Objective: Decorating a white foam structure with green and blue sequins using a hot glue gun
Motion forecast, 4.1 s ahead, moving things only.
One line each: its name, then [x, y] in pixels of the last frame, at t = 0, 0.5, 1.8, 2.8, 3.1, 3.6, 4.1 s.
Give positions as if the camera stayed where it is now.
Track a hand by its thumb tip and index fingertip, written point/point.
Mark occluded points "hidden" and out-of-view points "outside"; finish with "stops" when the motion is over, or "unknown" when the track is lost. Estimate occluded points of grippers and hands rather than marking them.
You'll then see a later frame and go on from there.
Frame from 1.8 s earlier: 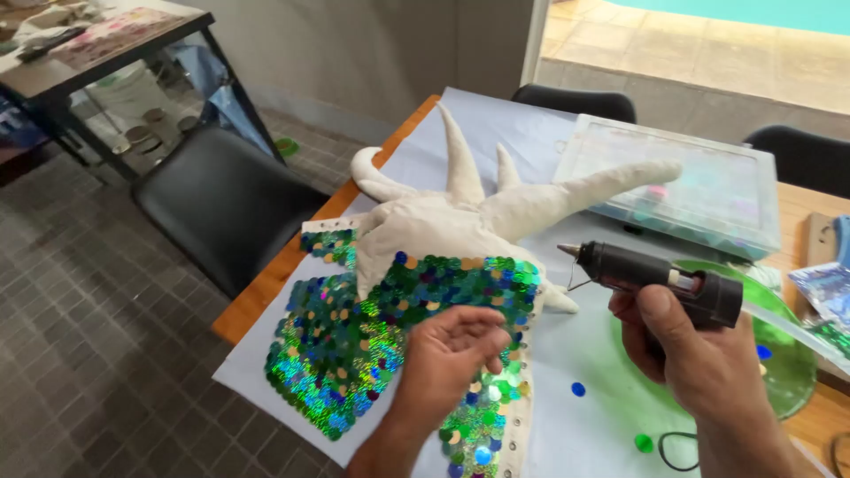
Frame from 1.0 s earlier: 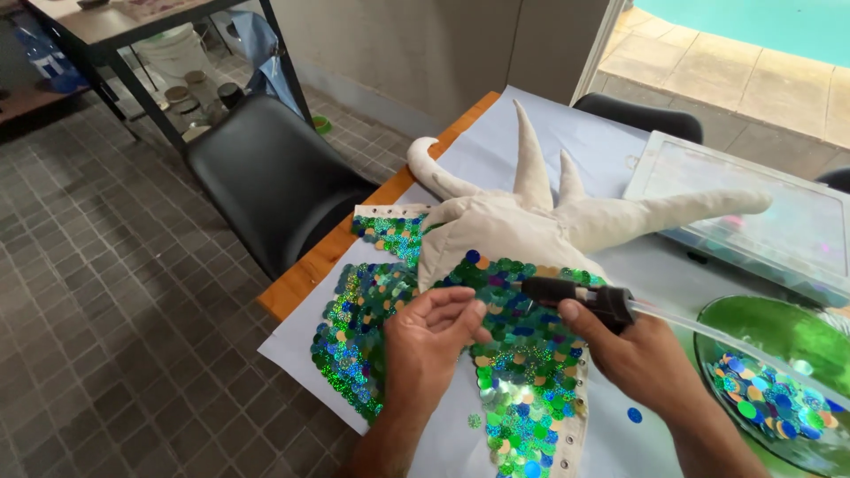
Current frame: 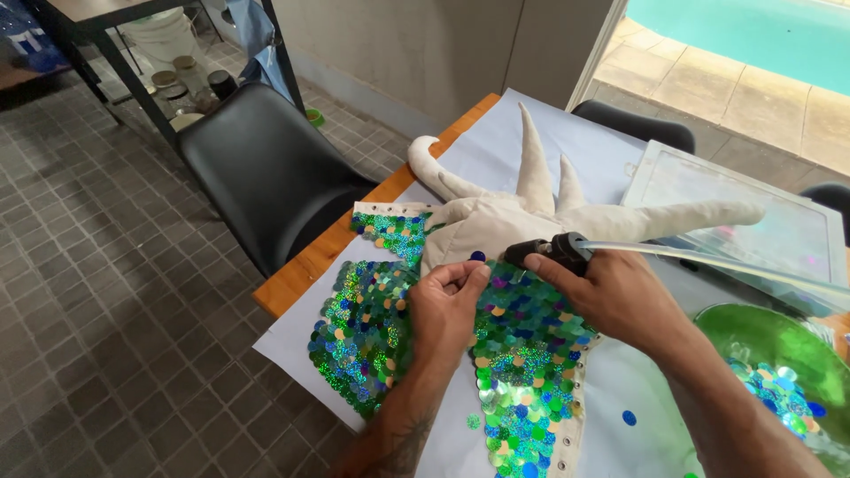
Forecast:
black hot glue gun: [547, 254] [560, 258] [801, 306] outside [833, 309] [566, 259] [543, 241]
green sequin: [689, 475] [689, 475] [689, 475] hidden hidden hidden [482, 258]
left hand: [489, 268]/[485, 266] [501, 266]/[494, 262] [503, 269]/[494, 279] [680, 453]/[685, 457] [711, 450]/[702, 443] [497, 298]/[482, 283] [480, 263]/[480, 267]
right hand: [526, 256]/[583, 299] [539, 251]/[585, 293] [800, 305]/[785, 294] outside outside/[822, 330] [552, 265]/[584, 290] [515, 236]/[569, 265]

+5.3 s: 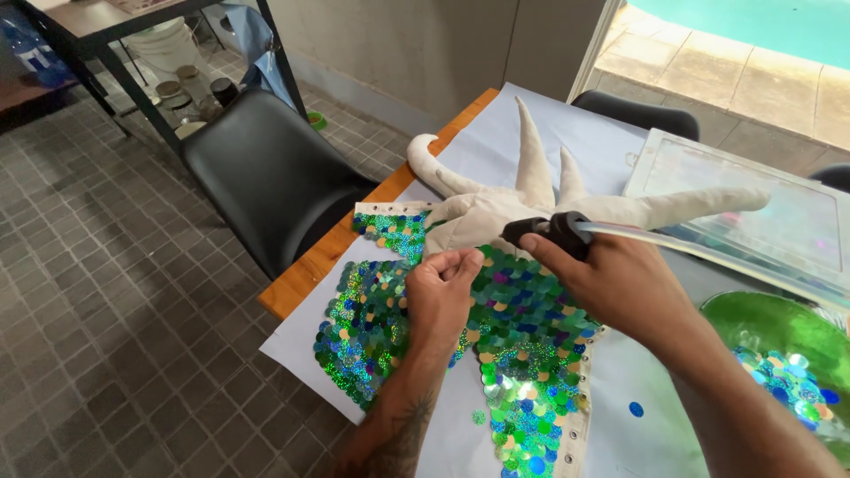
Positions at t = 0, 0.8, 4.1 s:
black hot glue gun: [547, 234] [622, 261] [761, 326]
left hand: [481, 254]/[480, 252] [484, 248]/[471, 252] [152, 397]/[155, 397]
right hand: [527, 239]/[568, 270] [609, 264]/[629, 313] [740, 355]/[709, 354]

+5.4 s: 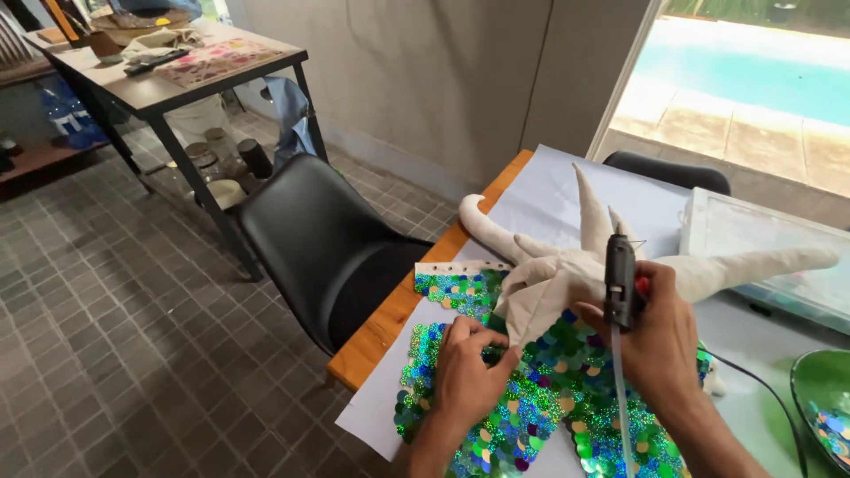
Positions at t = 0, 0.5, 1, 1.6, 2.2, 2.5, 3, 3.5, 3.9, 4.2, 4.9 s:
black hot glue gun: [619, 279] [641, 283] [642, 286] [710, 294] [846, 327] outside outside [764, 356] [741, 375] [722, 376] [735, 367]
white horned structure with sequined panels: [571, 312] [581, 310] [583, 311] [598, 318] [598, 318] [603, 323] [588, 321] [591, 322] [581, 326] [586, 326] [571, 324]
left hand: [520, 352]/[508, 349] [517, 354]/[503, 355] [514, 364]/[503, 364] [591, 325]/[568, 274] [580, 302]/[589, 253] [603, 325]/[600, 272] [582, 292]/[560, 259] [568, 307]/[553, 320] [556, 292]/[548, 302] [574, 298]/[538, 291] outside
right hand: [580, 310]/[637, 276] [583, 302]/[655, 288] [585, 311]/[654, 293] [661, 303]/[692, 300] [790, 332]/[806, 325] outside outside [728, 371]/[748, 369] [702, 387]/[726, 381] [692, 386]/[708, 379] [696, 381]/[720, 371]

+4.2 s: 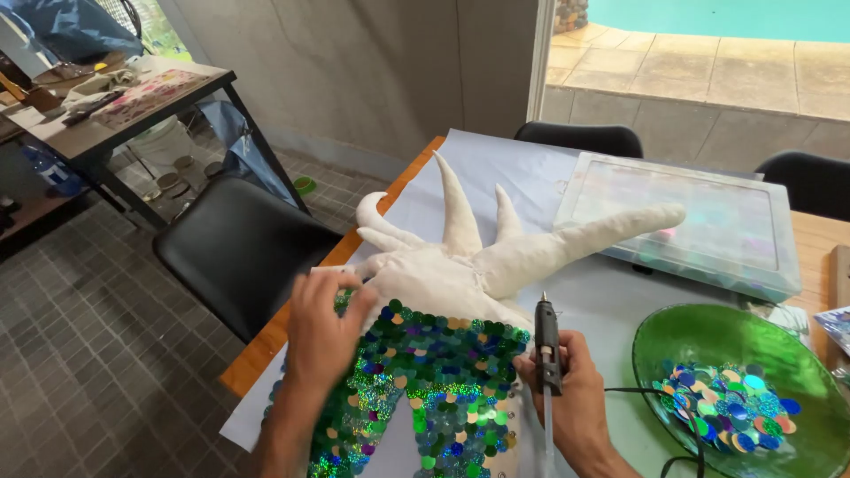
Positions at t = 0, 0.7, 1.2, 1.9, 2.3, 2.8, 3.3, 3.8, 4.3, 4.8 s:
black hot glue gun: [547, 345] [557, 335] [670, 323] [841, 350] [810, 350] [784, 346] [802, 355] [723, 369] [597, 304] [591, 307]
blue sequin: [586, 442] [586, 442] [586, 442] [586, 442] [586, 442] [586, 442] [585, 425] [559, 367] [526, 293] [534, 283]
left hand: [375, 292]/[359, 288] outside/[485, 454] outside/[509, 471] [590, 452]/[576, 448] [576, 422]/[578, 429] outside [584, 435]/[581, 431] [591, 423]/[592, 425] [527, 285]/[531, 289] [532, 278]/[533, 284]
right hand: [518, 359]/[537, 349] [521, 354]/[545, 340] [611, 338]/[636, 341] [760, 349]/[774, 358] [737, 351]/[751, 364] [719, 354]/[739, 371] [732, 367]/[757, 379] [701, 396]/[725, 398] [587, 300]/[607, 361] [582, 294]/[604, 361]

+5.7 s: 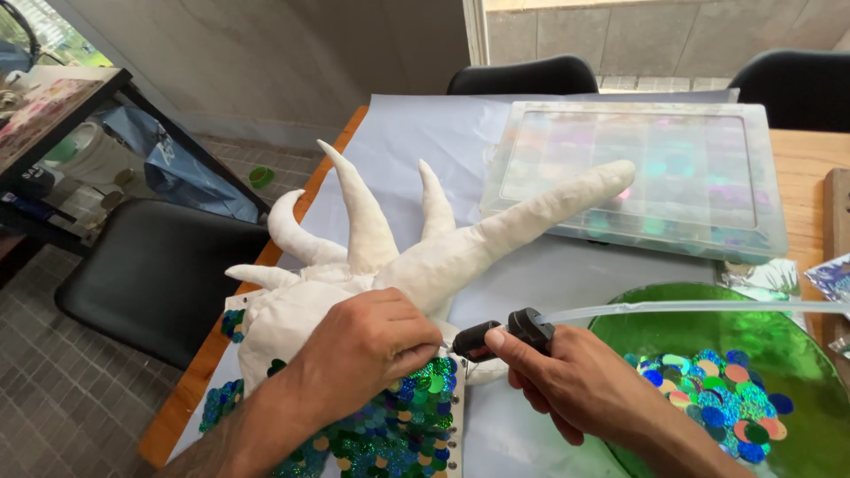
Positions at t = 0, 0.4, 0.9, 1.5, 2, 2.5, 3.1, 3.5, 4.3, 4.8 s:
black hot glue gun: [502, 336] [504, 337] [508, 334] [518, 322] [538, 306] [552, 301] [559, 302] [594, 296] [775, 307] [665, 310]
blue sequin: [439, 340] [442, 349] [445, 350] [451, 351] stops
left hand: [437, 343]/[429, 351] [439, 346]/[422, 356] [441, 351]/[438, 353] [446, 344]/[434, 353] [412, 342]/[435, 339] [421, 351]/[446, 362] [410, 348]/[454, 350] [408, 351]/[449, 355] [627, 412]/[618, 396] [604, 426]/[608, 422]
right hand: [488, 333]/[524, 397] [489, 335]/[528, 396] [491, 329]/[530, 391] [503, 315]/[541, 380] [523, 301]/[546, 373] [542, 293]/[563, 370] [548, 295]/[564, 374] [584, 289]/[595, 364] [776, 295]/[729, 376] [652, 306]/[656, 392]

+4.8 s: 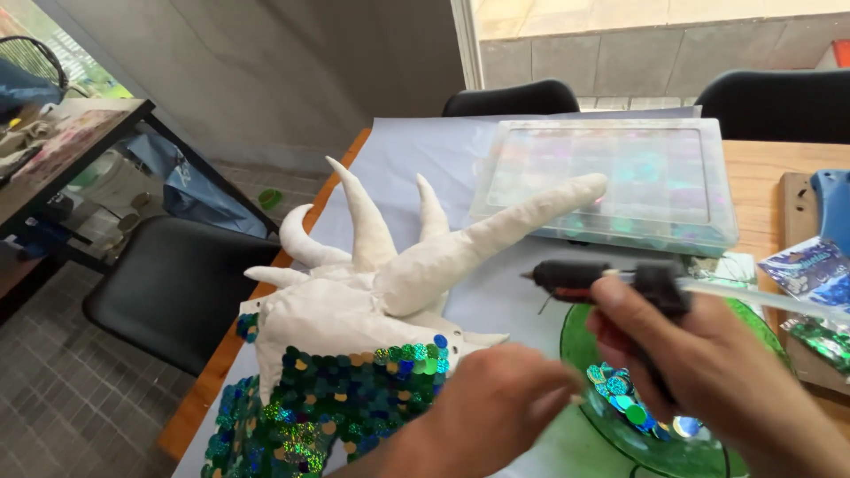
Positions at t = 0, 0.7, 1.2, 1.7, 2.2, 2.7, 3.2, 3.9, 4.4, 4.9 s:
black hot glue gun: [611, 284] [478, 318] [476, 315] [477, 314] [476, 314] [485, 304] [487, 301] [494, 294] [498, 293] [470, 326]
shiny light green sequin: hidden hidden [414, 335] [421, 333] [423, 331] [431, 326] [431, 336] [431, 337] [430, 337] [421, 346]
left hand: [569, 391]/[571, 386] [406, 333]/[405, 338] [406, 335]/[412, 324] [412, 336]/[412, 337] [413, 332]/[413, 338] [421, 319]/[422, 329] [414, 332]/[416, 340] [410, 338]/[424, 335] [444, 369]/[432, 361] [377, 369]/[381, 359]
right hand: [600, 281]/[606, 354] [461, 316]/[498, 368] [461, 313]/[496, 360] [461, 313]/[501, 365] [460, 311]/[497, 364] [469, 299]/[504, 353] [472, 295]/[502, 350] [480, 290]/[514, 343] [483, 290]/[517, 343] [453, 327]/[502, 372]

